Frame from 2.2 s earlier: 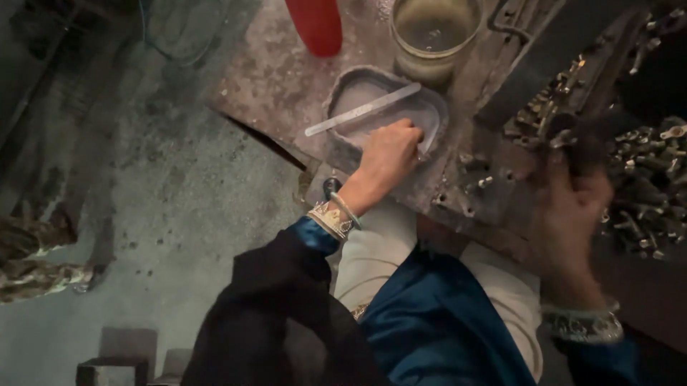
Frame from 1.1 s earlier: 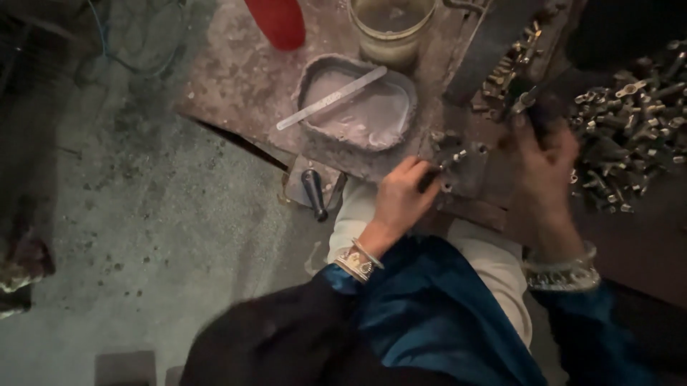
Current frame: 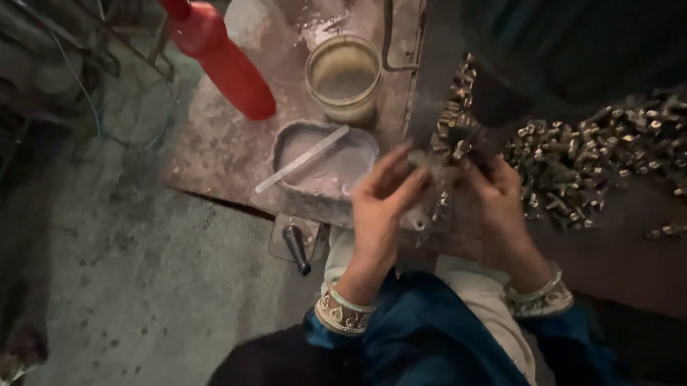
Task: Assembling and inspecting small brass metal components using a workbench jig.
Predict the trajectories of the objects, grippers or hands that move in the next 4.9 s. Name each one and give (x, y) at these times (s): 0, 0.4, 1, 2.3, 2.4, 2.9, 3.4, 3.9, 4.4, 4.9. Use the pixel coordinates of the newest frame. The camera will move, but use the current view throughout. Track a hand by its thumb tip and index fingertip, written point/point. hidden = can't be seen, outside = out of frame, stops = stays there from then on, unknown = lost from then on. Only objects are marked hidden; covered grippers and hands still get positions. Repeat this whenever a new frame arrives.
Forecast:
dark grip pad: (468, 140) (462, 176) (464, 188) (470, 151) (471, 154) (466, 151) (471, 139) (464, 141) (457, 148) (465, 137)
brass valve body: (460, 149) (450, 177) hidden hidden hidden hidden hidden hidden hidden hidden
brass valve body: (442, 199) (442, 199) (445, 190) (454, 148) (455, 147) (454, 144) (458, 139) (453, 140) (445, 141) (459, 137)
left hand: (418, 180)/(408, 149) (418, 191)/(433, 171) (434, 196)/(431, 176) (451, 157)/(430, 129) (450, 158)/(428, 128) (516, 233)/(513, 226) (488, 250)/(486, 238) (451, 217)/(454, 198) (492, 179)/(493, 162) (601, 214)/(608, 207)
right hand: (467, 162)/(462, 152) (461, 191)/(458, 176) (458, 205)/(458, 194) (456, 166)/(456, 146) (455, 168)/(457, 150) (453, 162)/(450, 154) (454, 153)/(449, 144) (452, 156)/(452, 139) (444, 158)/(459, 142) (463, 154)/(466, 144)

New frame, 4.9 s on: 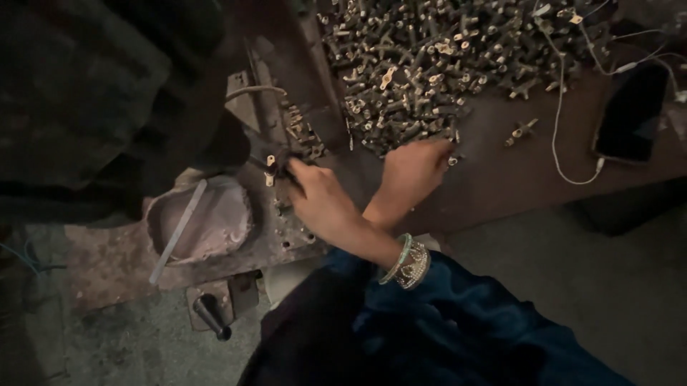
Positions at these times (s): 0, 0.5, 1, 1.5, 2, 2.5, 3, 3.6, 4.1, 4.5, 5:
dark grip pad: (279, 164) (271, 171) (287, 160) (277, 157) (293, 162) (306, 151) (293, 162) (271, 180) (284, 174) (286, 176) (284, 169)
brass valve body: (269, 170) (260, 178) (280, 166) (269, 165) (278, 166) (289, 149) (277, 165) (255, 185) (289, 180) (291, 183) (286, 174)
brass valve body: (453, 160) (445, 162) (444, 140) hidden hidden hidden hidden hidden hidden hidden hidden
small brass pin: hidden hidden hidden hidden hidden hidden hidden hidden (239, 243) (234, 250) (293, 263)
left hand: (449, 157)/(454, 146) (478, 141)/(485, 130) (438, 143)/(446, 133) (516, 131)/(531, 121) (450, 252)/(461, 240) (428, 230)/(432, 220) (480, 132)/(488, 122) (272, 284)/(269, 271) (234, 250)/(236, 245) (226, 260)/(225, 248) (293, 277)/(285, 270)
right hand: (284, 182)/(287, 168) (279, 188)/(278, 175) (298, 180)/(298, 157) (297, 172)/(290, 145) (292, 176)/(288, 152) (302, 163)/(302, 156) (292, 181)/(296, 159) (272, 197)/(270, 195) (299, 194)/(301, 191) (297, 197)/(296, 190) (294, 188)/(295, 184)

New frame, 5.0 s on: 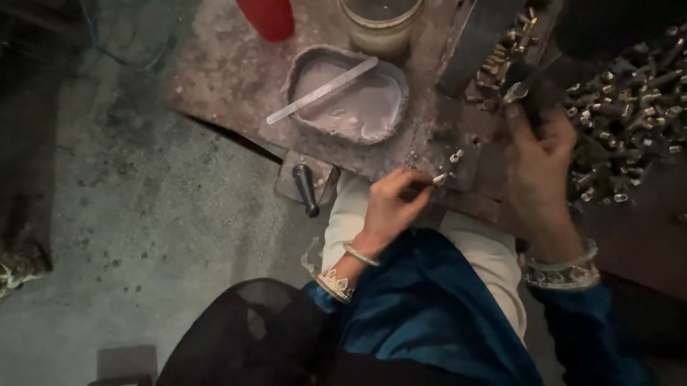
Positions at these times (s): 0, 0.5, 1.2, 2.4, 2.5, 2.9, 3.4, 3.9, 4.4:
dark grip pad: (520, 86) (520, 89) (520, 101) (470, 243) (469, 250) (466, 263) (462, 274) (481, 149) (494, 134)
brass valve body: (515, 92) (511, 92) (506, 105) hidden hidden hidden hidden hidden hidden
brass valve body: (455, 157) (455, 157) (455, 157) (455, 157) (455, 157) (455, 157) (455, 157) (467, 147) (481, 136)
left hand: (428, 189)/(427, 179) (448, 163)/(440, 140) (459, 136)/(452, 96) (451, 92)/(476, 145) (447, 100)/(457, 176) (428, 131)/(434, 194) (444, 120)/(450, 201) (387, 141)/(425, 139) (489, 142)/(485, 117)
right hand: (511, 110)/(513, 107) (508, 105)/(508, 90) (507, 120)/(506, 102) (547, 181)/(472, 199) (550, 188)/(472, 202) (467, 251)/(453, 220) (448, 270)/(435, 230) (482, 178)/(480, 161) (486, 152)/(484, 130)

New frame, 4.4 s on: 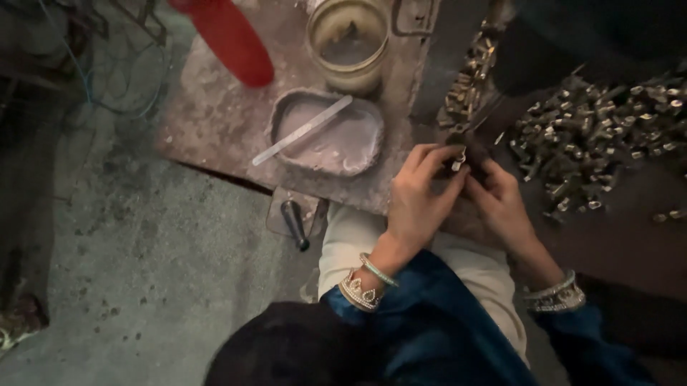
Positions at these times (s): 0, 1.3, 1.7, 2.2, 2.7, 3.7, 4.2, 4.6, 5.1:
dark grip pad: (470, 159) (482, 126) (478, 113) (485, 112) (469, 114) (484, 115) (476, 118) (483, 116) (483, 116)
brass valve body: (458, 162) (469, 122) (468, 116) (476, 116) (462, 117) (484, 124) (475, 124) (480, 122) (476, 118)
brass valve body: hidden hidden (486, 240) (462, 188) (474, 176) (430, 182) stops
small brass pin: hidden hidden hidden hidden hidden (369, 157) (394, 185) (424, 202) hidden
left hand: (463, 169)/(456, 147) (546, 196)/(538, 181) (485, 228)/(492, 219) (453, 208)/(468, 190) (454, 188)/(458, 174) (360, 165)/(362, 160) (385, 196)/(384, 187) (421, 213)/(417, 202) (411, 185)/(412, 171)
right hand: (465, 176)/(461, 155) (470, 137)/(460, 131) (472, 134)/(464, 127) (483, 132)/(467, 120) (471, 135)/(461, 123) (483, 148)/(494, 148) (476, 142)/(476, 141) (478, 140)/(478, 145) (473, 134)/(471, 140)

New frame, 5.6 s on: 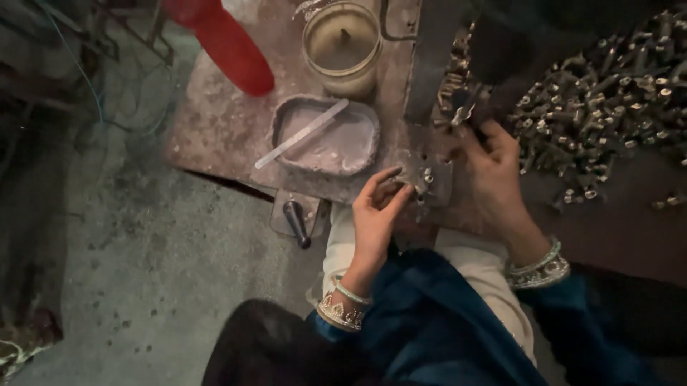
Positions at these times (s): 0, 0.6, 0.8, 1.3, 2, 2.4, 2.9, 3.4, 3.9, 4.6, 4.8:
dark grip pad: (468, 110) (457, 145) (473, 119) (457, 157) (452, 144) (485, 132) (453, 111) (458, 114) stops
brass valve body: (463, 115) (447, 144) (451, 117) hidden hidden hidden hidden hidden hidden hidden hidden
brass valve body: (427, 176) (427, 176) (427, 176) (443, 156) (435, 142) (475, 138) (444, 108) (450, 119) (453, 117) (461, 124) (462, 124)
brass valve body: hidden hidden hidden hidden hidden hidden hidden (482, 196) (460, 201) (434, 181) (434, 181)
left hand: (409, 190)/(400, 169) (411, 162)/(420, 135) (431, 134)/(417, 98) (412, 169)/(418, 153) (438, 164)/(434, 146) (450, 163)/(442, 139) (545, 213)/(544, 200) (465, 212)/(475, 189) (445, 197)/(450, 185) (350, 170)/(351, 162) (351, 170)/(355, 164)
right hand: (461, 130)/(457, 134) (459, 156)/(453, 142) (463, 136)/(457, 123) (449, 173)/(448, 163) (447, 163)/(443, 148) (479, 150)/(473, 140) (445, 126)/(438, 117) (461, 129)/(446, 124) (462, 128)/(448, 116) (466, 138)/(467, 140) (468, 142)/(473, 128)

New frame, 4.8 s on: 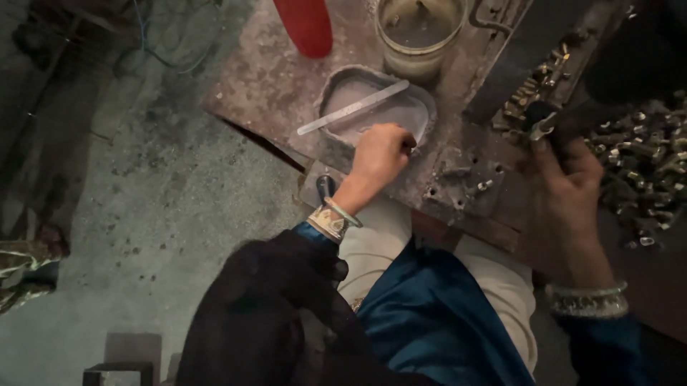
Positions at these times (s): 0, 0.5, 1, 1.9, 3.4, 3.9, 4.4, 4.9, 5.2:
dark grip pad: (542, 118) (536, 113) (537, 119) (547, 113) (486, 179) (545, 128) (542, 128) (546, 113) (538, 112)
brass valve body: (542, 128) (541, 119) (543, 121) (549, 113) (444, 46) hidden hidden hidden hidden
brass valve body: (484, 186) (484, 186) (484, 186) (484, 186) hidden (534, 123) (524, 122) (529, 115) (524, 115)
small brass pin: (413, 149) (455, 190) hidden hidden hidden hidden hidden hidden hidden
left hand: (402, 150)/(407, 144) (442, 197)/(442, 186) (461, 197)/(460, 182) (451, 183)/(447, 163) (442, 74)/(434, 37) (533, 139)/(537, 110) (517, 237)/(516, 218) (523, 217)/(531, 215) (515, 208)/(538, 191)
right hand: (541, 149)/(549, 136) (535, 134)/(532, 129) (538, 134)/(534, 127) (532, 132)/(524, 130) (494, 209)/(490, 185) (525, 149)/(523, 132) (523, 137)/(517, 128) (540, 129)/(529, 120) (537, 133)/(521, 123)

